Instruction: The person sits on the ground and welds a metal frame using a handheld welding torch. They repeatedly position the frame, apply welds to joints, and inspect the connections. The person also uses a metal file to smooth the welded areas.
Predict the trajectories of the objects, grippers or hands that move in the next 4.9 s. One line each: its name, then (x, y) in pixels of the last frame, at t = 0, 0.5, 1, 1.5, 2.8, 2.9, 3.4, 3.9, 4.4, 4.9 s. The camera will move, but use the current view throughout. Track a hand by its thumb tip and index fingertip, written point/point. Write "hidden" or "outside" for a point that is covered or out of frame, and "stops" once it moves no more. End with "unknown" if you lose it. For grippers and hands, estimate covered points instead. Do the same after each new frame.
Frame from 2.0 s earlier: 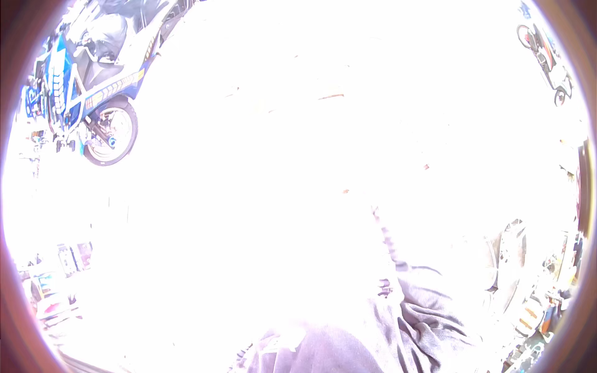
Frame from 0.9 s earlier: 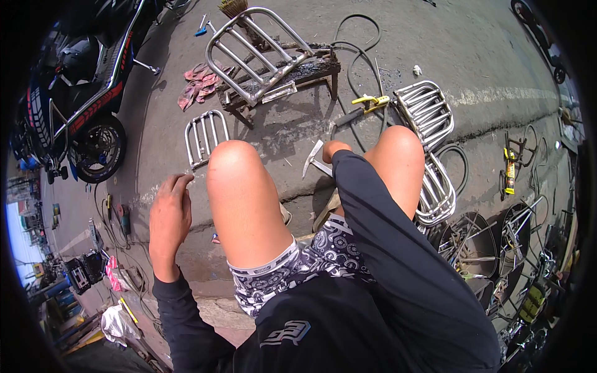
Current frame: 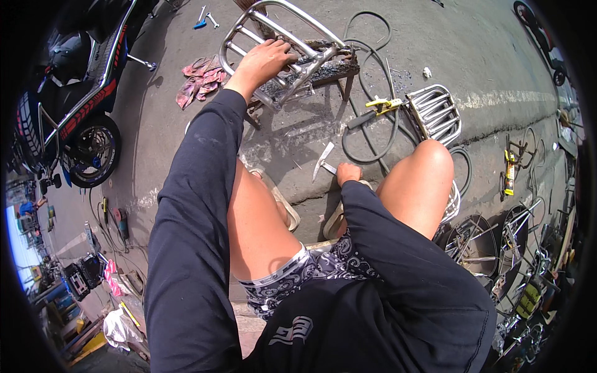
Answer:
steel tube rack: (280, 52) (268, 53) (246, 65) (265, 79) (232, 91) (234, 90) (272, 87) (251, 55) (276, 58) (263, 57)
steel chipping hammer: (330, 168) (331, 152) (384, 140) (378, 89) (453, 88) (454, 89) (465, 94) (447, 88) (431, 79) (417, 84)
left hand: (284, 61)/(293, 55) (288, 51)/(286, 36) (283, 61)/(277, 43) (297, 65)/(291, 43) (230, 40)/(277, 39) (231, 40)/(277, 39) (264, 43)/(277, 47) (271, 39)/(264, 37) (286, 40)/(277, 40) (259, 51)/(251, 50)
right hand: (343, 170)/(344, 171) (330, 158)/(340, 156) (368, 103)/(370, 117) (329, 77)/(359, 73) (432, 62)/(433, 74) (436, 65)/(434, 70) (457, 69)/(443, 65) (437, 62)/(423, 60) (414, 56)/(399, 61) (371, 50)/(373, 66)

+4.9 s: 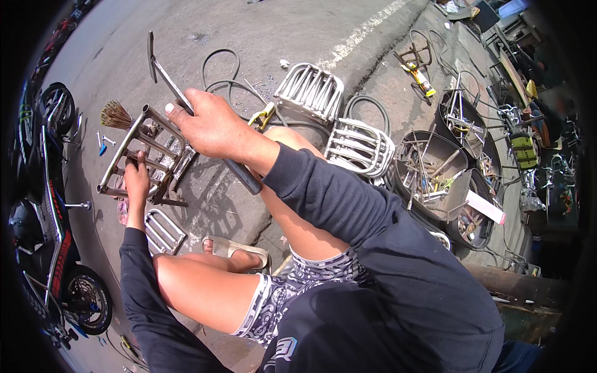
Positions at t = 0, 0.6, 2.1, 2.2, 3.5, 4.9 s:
steel chipping hammer: (189, 109) (146, 98) (194, 203) (192, 204) (173, 194) (239, 216)
left hand: (140, 152)/(137, 154) (150, 151)/(144, 156) (102, 149)/(116, 153) (101, 150)/(116, 154) (137, 155)/(135, 160) (119, 138)/(121, 146)
right hand: (169, 109)/(187, 114) (154, 106)/(167, 93) (203, 192)/(213, 192) (202, 193)/(211, 192) (196, 196)/(198, 191) (252, 220)/(255, 213)

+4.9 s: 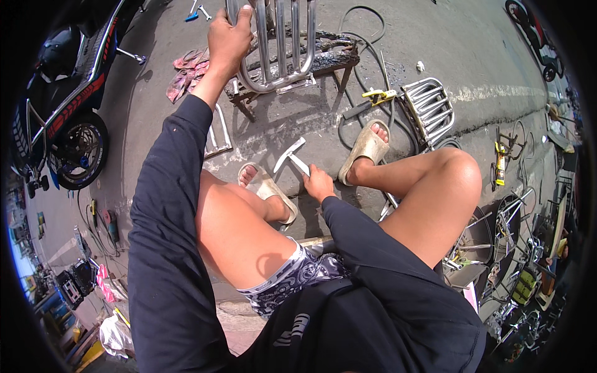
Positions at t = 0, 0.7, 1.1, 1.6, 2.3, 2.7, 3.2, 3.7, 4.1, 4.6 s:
steel tube rack: (275, 42) (318, 140) (302, 110) stops
steel tube rack: (217, 132) (217, 132) (217, 132) (217, 132) (196, 131) (196, 125) (219, 127) (264, 3) (287, 35) (280, 39)
steel chipping hammer: (301, 166) (314, 194) (298, 181) (301, 183) (305, 183) (302, 177) (308, 188) stops
yellow welding electrode holder: (377, 97) (377, 97) (377, 97) (377, 97) (377, 97) (377, 97) (377, 97) (387, 96) (437, 78) (477, 49)
left hand: (251, 10)/(244, 19) (302, 111)/(300, 124) (273, 98)/(273, 107) (185, 122)/(187, 121) (181, 157)/(188, 149) (185, 133)/(189, 122) (185, 128)/(178, 132) (146, 64)/(144, 88) (229, 37)/(222, 53) (232, 42)/(217, 46)
right hand: (304, 175)/(311, 171) (293, 193)/(291, 187) (299, 193)/(298, 186) (298, 194)/(297, 189) (310, 187)/(309, 180) (303, 178)/(304, 171) (361, 119)/(364, 122) (379, 96)/(373, 100) (431, 78)/(427, 80) (445, 89)/(485, 57)

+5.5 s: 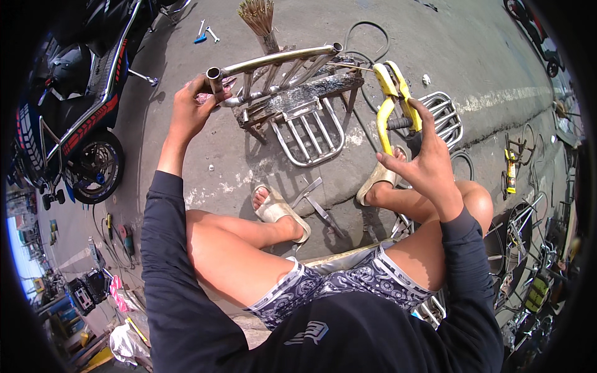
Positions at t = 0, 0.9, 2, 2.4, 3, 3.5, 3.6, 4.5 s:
steel tube rack: (272, 76) (273, 76) (271, 76) (271, 77) (276, 77) (298, 74) stops
yellow welding electrode holder: (395, 103) (381, 97) (373, 101) (377, 100) (378, 99) (453, 137) (451, 143) (450, 144)
left hand: (225, 93)/(218, 86) (227, 92)/(215, 81) (230, 93)/(217, 79) (229, 93)/(215, 80) (231, 91)/(219, 83) (252, 86)/(232, 82) (253, 87)/(233, 83) (249, 91)/(233, 84)
right hand: (386, 156)/(413, 99) (374, 147)/(396, 94) (372, 150)/(389, 98) (374, 152)/(393, 100) (375, 148)/(397, 98) (413, 195)/(472, 147) (411, 201)/(471, 152) (414, 215)/(467, 157)

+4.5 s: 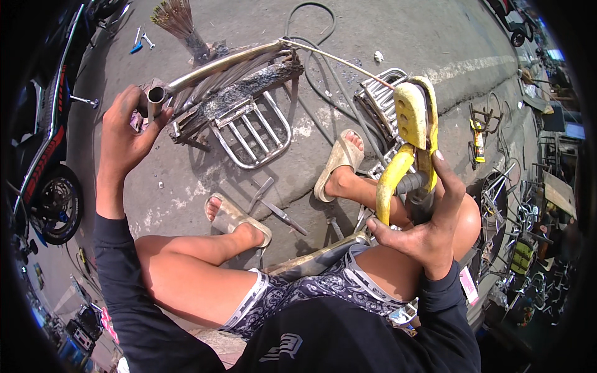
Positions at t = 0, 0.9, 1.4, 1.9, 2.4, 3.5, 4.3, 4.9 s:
steel tube rack: (216, 82) (218, 80) (216, 80) (215, 81) (211, 79) (206, 79) stops
left hand: (166, 110)/(147, 106) (165, 110)/(148, 104) (165, 112)/(149, 103) (161, 114)/(145, 106) (157, 111)/(142, 109) (156, 109)/(138, 111) stops

